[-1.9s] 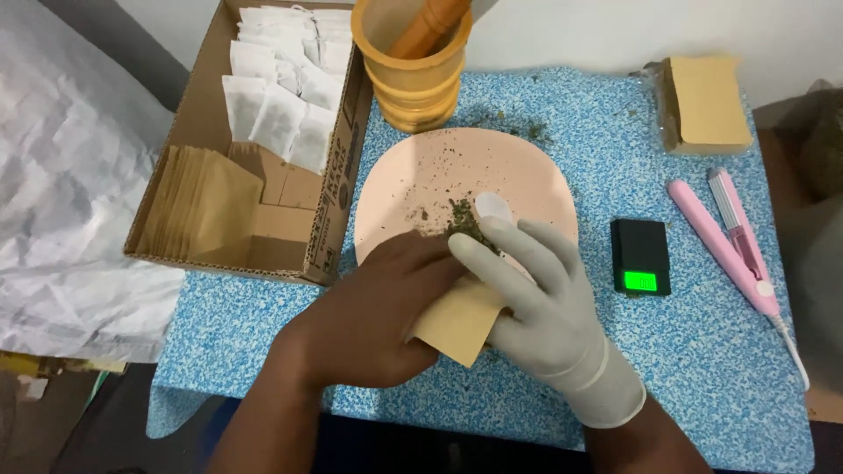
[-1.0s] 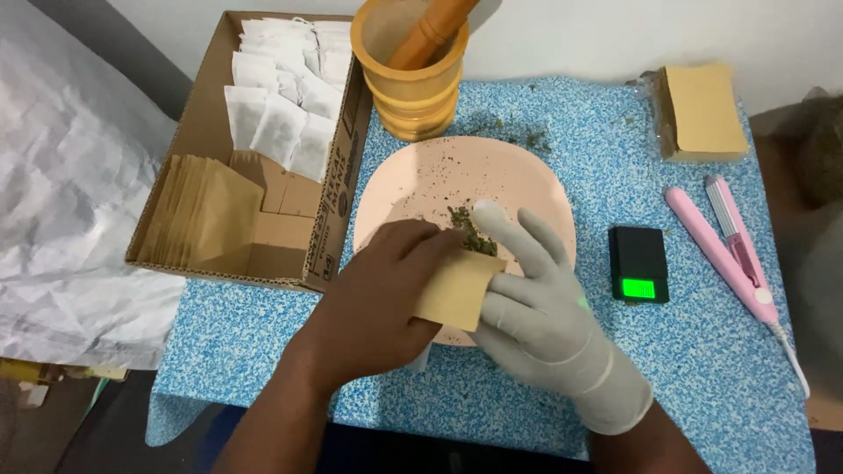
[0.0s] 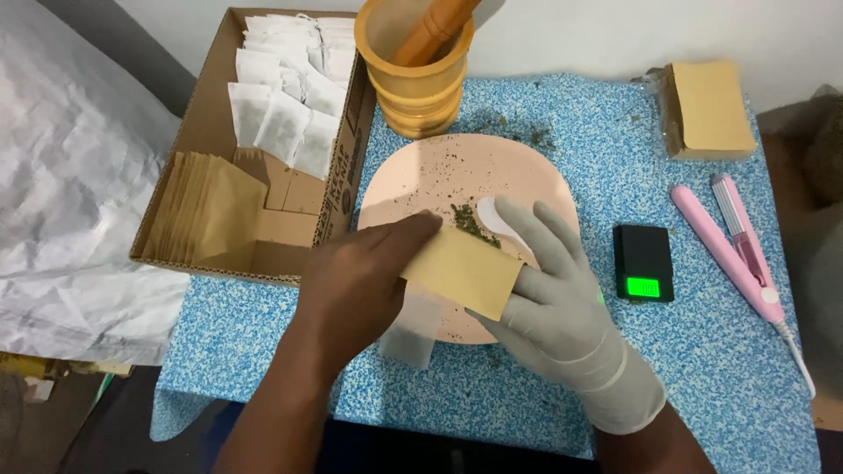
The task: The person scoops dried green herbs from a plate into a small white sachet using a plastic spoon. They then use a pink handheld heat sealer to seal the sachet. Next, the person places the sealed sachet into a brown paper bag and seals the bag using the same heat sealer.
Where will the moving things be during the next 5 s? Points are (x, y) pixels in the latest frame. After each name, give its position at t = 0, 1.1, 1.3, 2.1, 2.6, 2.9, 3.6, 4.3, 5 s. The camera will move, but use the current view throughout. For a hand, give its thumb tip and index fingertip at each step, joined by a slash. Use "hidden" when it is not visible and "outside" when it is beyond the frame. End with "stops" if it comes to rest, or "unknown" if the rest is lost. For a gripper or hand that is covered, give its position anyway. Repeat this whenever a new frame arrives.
brown paper bag: (461, 270) (444, 327) (417, 296) (360, 280) (429, 266) (468, 274) stops
white herb sachet: (412, 329) (412, 329) (412, 329) (392, 339) (492, 302) (554, 303) (521, 278) (517, 274) (506, 280)
left hand: (387, 262)/(432, 220) (447, 352)/(479, 279) (429, 343)/(448, 257) (384, 315)/(388, 227) (435, 297)/(435, 213) (469, 296)/(466, 225) (466, 292)/(462, 225) (470, 298)/(466, 222) (471, 291)/(470, 220)
right hand: (477, 297)/(464, 282) (481, 310)/(462, 347) (483, 307)/(443, 306) (415, 313)/(420, 313) (536, 298)/(546, 261) (597, 290)/(599, 246) (558, 268)/(567, 231) (556, 266)/(566, 233) (526, 276)/(546, 243)

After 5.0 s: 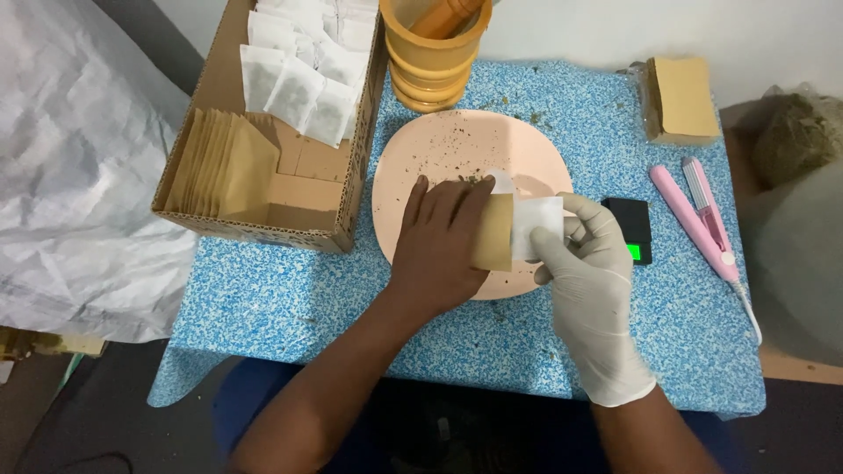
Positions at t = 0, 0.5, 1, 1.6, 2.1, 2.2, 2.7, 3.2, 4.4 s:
brown paper bag: (490, 232) (490, 232) (493, 234) (493, 237) (492, 243) (492, 244) (492, 272) (489, 290) (504, 249)
white herb sachet: (531, 228) (526, 230) (522, 229) (521, 232) (518, 243) (516, 245) (514, 277) (511, 304) hidden
left hand: (484, 249)/(490, 181) (482, 247)/(491, 181) (485, 250)/(496, 184) (482, 255)/(498, 187) (481, 276)/(508, 193) (482, 279)/(512, 193) (492, 308)/(526, 237) (492, 320)/(544, 261) (449, 236)/(490, 218)
right hand: (538, 232)/(556, 203) (536, 237)/(551, 213) (519, 243)/(540, 222) (516, 243)/(531, 233) (535, 241)/(532, 226) (529, 248)/(519, 239) (520, 262)/(510, 279) (503, 293)/(518, 295) (512, 268)/(526, 247)

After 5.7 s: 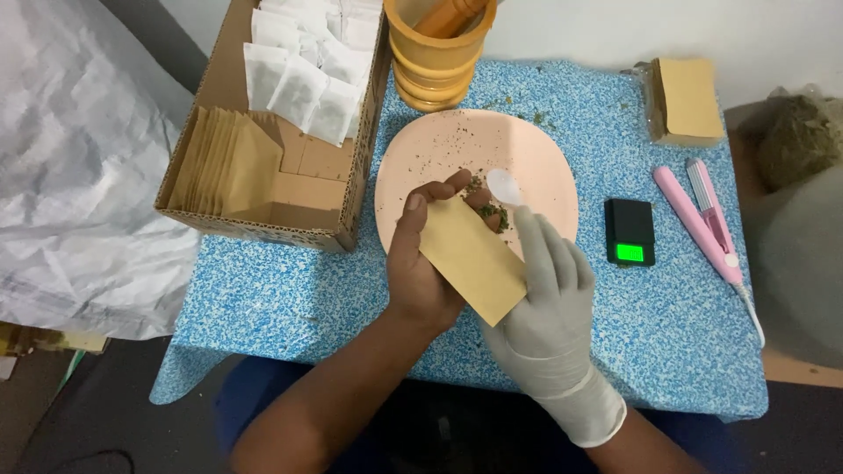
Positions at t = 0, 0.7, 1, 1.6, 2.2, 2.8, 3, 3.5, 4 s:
brown paper bag: (472, 258) (467, 251) (466, 247) (462, 245) (460, 239) (485, 237) (535, 223) (523, 251) (513, 243)
left hand: (421, 197)/(450, 192) (417, 198)/(447, 177) (411, 191)/(441, 172) (408, 191)/(443, 171) (399, 183)/(438, 166) (421, 209)/(440, 171) (480, 216)/(463, 177) (513, 259)/(512, 239) (505, 228)/(507, 224)
right hand: (482, 279)/(497, 241) (484, 278)/(493, 230) (491, 273)/(488, 227) (490, 277)/(477, 249) (492, 272)/(486, 245) (534, 263)/(552, 200) (573, 228)/(616, 153) (545, 242)/(562, 189) (641, 215)/(650, 187)

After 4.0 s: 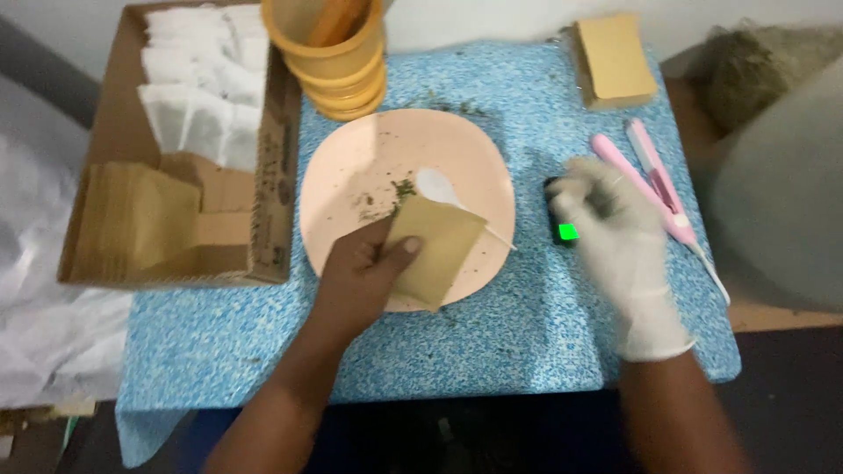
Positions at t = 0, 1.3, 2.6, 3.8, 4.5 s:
brown paper bag: (432, 250) (431, 265) (435, 271) stops
pink heat sealer: (648, 184) (488, 246) (482, 245) (488, 249) (490, 251)
left hand: (416, 238)/(426, 230) (425, 248)/(437, 245) (427, 256)/(442, 245) (392, 270)/(403, 253) (405, 288)/(421, 266)
right hand: (561, 197)/(565, 166) (487, 273)/(490, 212) (488, 268)/(480, 226) (489, 268)/(483, 236) (490, 271)/(483, 239)

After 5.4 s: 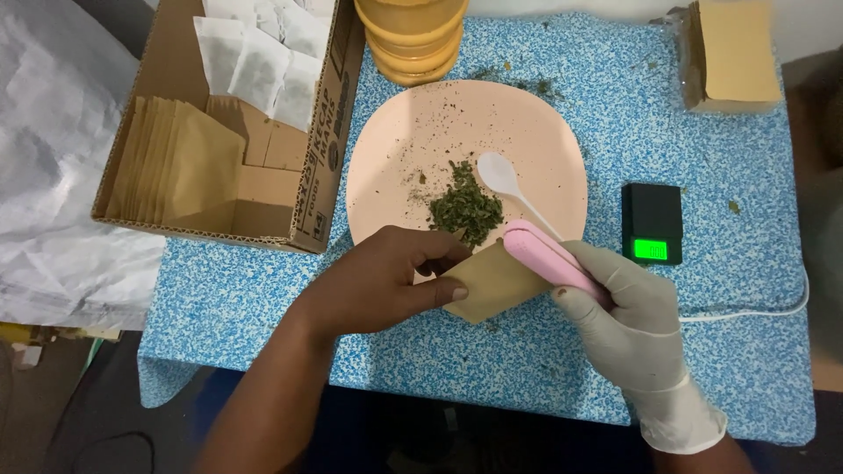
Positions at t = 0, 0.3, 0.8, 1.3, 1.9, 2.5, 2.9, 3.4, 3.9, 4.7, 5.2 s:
left hand: (463, 289)/(471, 278) (463, 289)/(474, 277) (472, 289)/(490, 266) (477, 286)/(469, 292) (477, 298)/(469, 292) (477, 298)/(470, 295) (478, 299)/(469, 296) (479, 297)/(458, 299) (477, 298)/(455, 299) (477, 299)/(466, 297) (477, 298)/(465, 298)

